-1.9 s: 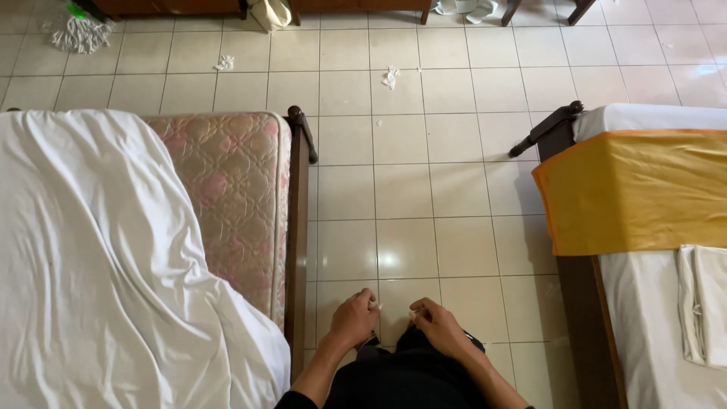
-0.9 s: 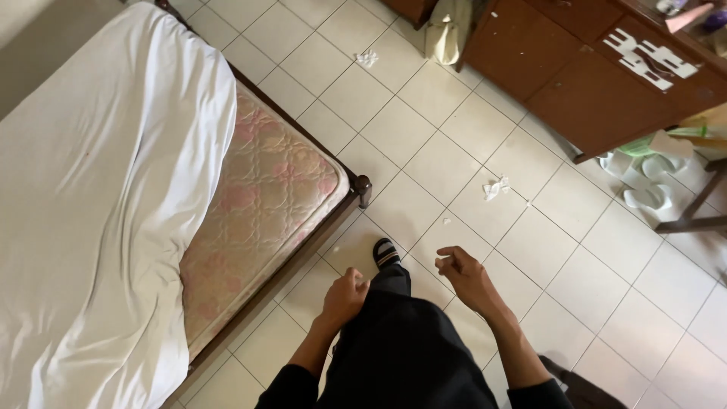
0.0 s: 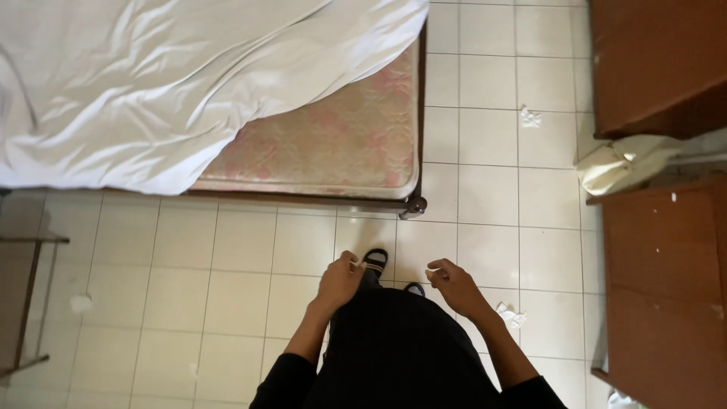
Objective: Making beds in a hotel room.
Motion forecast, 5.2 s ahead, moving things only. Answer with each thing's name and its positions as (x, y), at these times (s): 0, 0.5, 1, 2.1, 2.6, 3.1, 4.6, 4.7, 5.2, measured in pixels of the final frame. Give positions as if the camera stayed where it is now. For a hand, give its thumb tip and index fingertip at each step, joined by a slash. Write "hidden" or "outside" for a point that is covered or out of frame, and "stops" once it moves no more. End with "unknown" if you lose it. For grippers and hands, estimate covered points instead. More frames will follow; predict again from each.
white bed sheet: (170, 74) (170, 74) (170, 74) outside outside (78, 12) outside outside outside
left hand: (364, 265)/(354, 261) (277, 243)/(276, 246) (199, 171)/(203, 176) (129, 104)/(133, 114) (72, 97)/(82, 92) (80, 113)/(86, 112) (6, 100)/(14, 109) (13, 125)/(28, 130) outside
right hand: (429, 272)/(429, 267) (354, 220)/(357, 217) (247, 162)/(255, 166) (222, 49)/(228, 57) (133, 55)/(136, 56) (163, 76)/(167, 82) (67, 85)/(94, 78) (5, 77)/(38, 75) outside

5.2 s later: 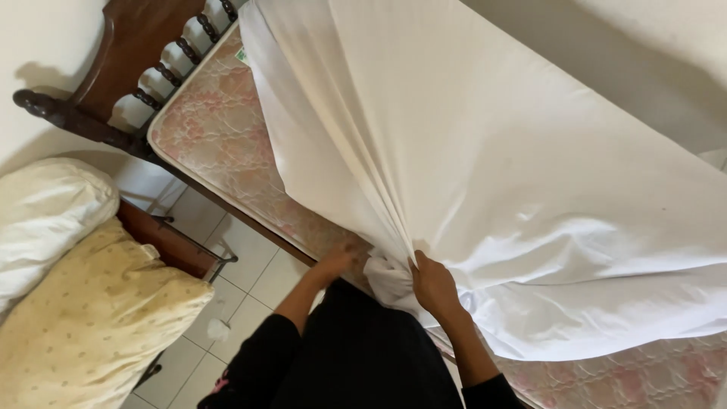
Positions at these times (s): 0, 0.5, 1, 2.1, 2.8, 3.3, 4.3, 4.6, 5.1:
white bed sheet: (477, 182) (528, 196) (479, 159) (477, 95) (538, 162) (504, 204) (504, 266) (507, 287) (569, 177)
left hand: (360, 255)/(364, 242) (403, 192)/(400, 202) (385, 226)/(384, 230) (325, 85)/(322, 113) (319, 182)/(318, 180) (348, 200)/(333, 178) outside/(431, 375) (407, 376)/(404, 371) outside/(510, 369)
right hand: (409, 263)/(416, 267) (449, 297)/(450, 291) (405, 205)/(420, 199) (371, 172)/(378, 178) (395, 205)/(395, 207) (460, 295)/(479, 325) outside/(461, 388) outside outside

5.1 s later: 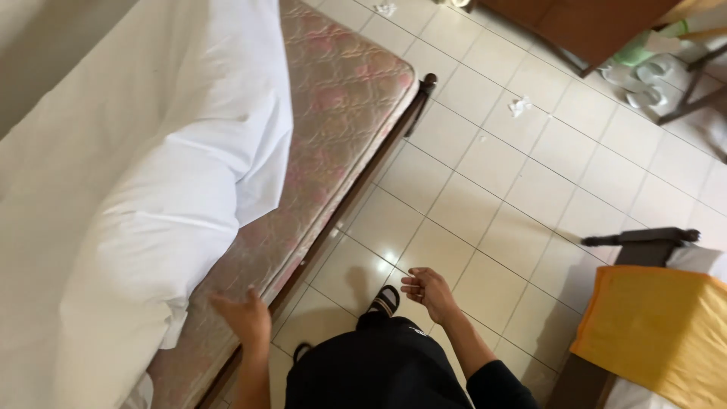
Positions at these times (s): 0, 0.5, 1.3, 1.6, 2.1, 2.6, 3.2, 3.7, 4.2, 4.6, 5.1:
white bed sheet: (148, 193) (148, 193) (148, 193) (148, 193) (148, 193) (148, 193) (148, 193) (148, 193) (148, 193) (148, 193) (270, 40)
left hand: (250, 282)/(208, 292) (393, 211)/(389, 229) (530, 26)/(525, 38) (571, 9)/(559, 18) outside outside outside outside outside outside outside
right hand: (418, 271)/(410, 272) (488, 210)/(477, 213) (592, 64)/(580, 68) (647, 11)/(633, 16) outside outside outside outside outside outside outside

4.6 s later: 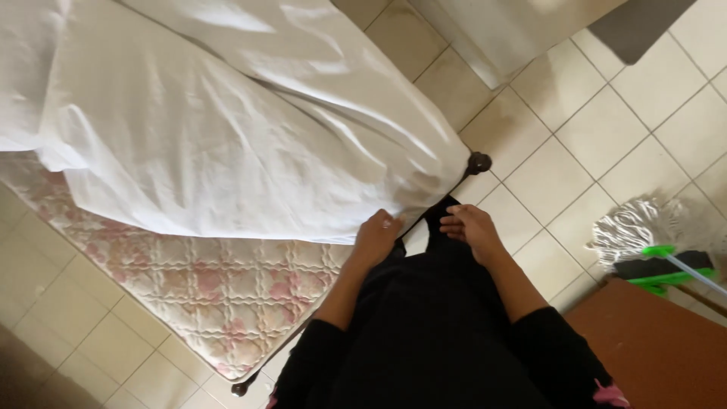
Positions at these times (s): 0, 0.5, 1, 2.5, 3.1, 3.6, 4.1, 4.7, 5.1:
white bed sheet: (227, 125) (238, 153) (241, 117) (236, 124) (283, 132) (270, 87) (272, 30) stops
left hand: (403, 218)/(391, 222) (362, 190)/(362, 201) (368, 146)/(362, 158) (353, 147)/(349, 146) (402, 241)/(404, 242) (356, 254)/(357, 257) (273, 325)/(281, 322) outside outside
right hand: (456, 206)/(447, 211) (422, 125)/(431, 124) (402, 88)/(411, 95) (386, 142)/(394, 153) (455, 157)/(456, 155) (389, 218)/(404, 209) (282, 290)/(273, 279) (166, 365)/(162, 356) (112, 405)/(111, 392)

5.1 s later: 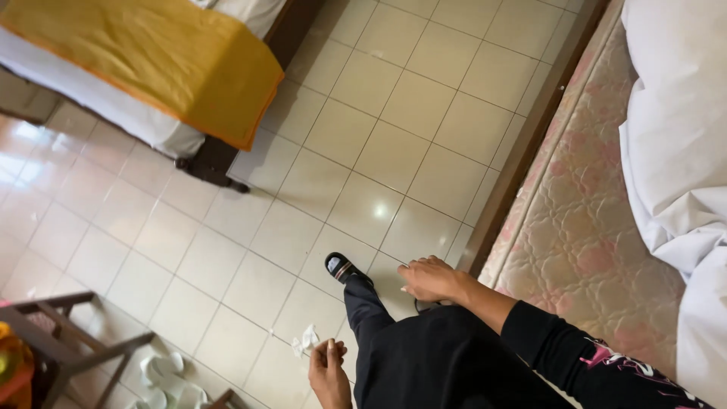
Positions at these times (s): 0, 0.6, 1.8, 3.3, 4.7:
white bed sheet: (682, 170) (682, 170) (682, 170) outside outside
left hand: (330, 343)/(334, 342) (292, 170)/(290, 178) outside outside outside
right hand: (406, 292)/(407, 276) (373, 185)/(383, 180) outside outside outside

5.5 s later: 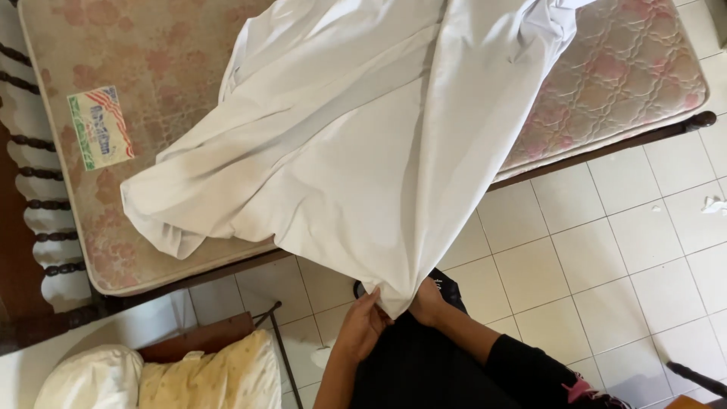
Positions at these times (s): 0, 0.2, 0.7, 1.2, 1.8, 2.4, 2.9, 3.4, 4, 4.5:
white bed sheet: (363, 136) (367, 168) (387, 197) (463, 267) (515, 290) (508, 295) (417, 204) (383, 133) (376, 113) (410, 72)
left hand: (375, 286)/(392, 287) (378, 323)/(389, 311) (439, 350)/(441, 350) outside (562, 338)/(549, 354) (554, 370)/(542, 372) (559, 382)/(543, 380) (475, 162)/(453, 176) (455, 163)/(449, 168) (468, 202)/(465, 202)
right hand: (405, 272)/(394, 277) (406, 302)/(404, 285) (487, 348)/(476, 344) (584, 385)/(563, 364) (611, 392)/(604, 389) (596, 366)/(596, 357) (519, 286)/(526, 286) (509, 310)/(515, 314) (512, 229)/(517, 223) (456, 166)/(464, 173)

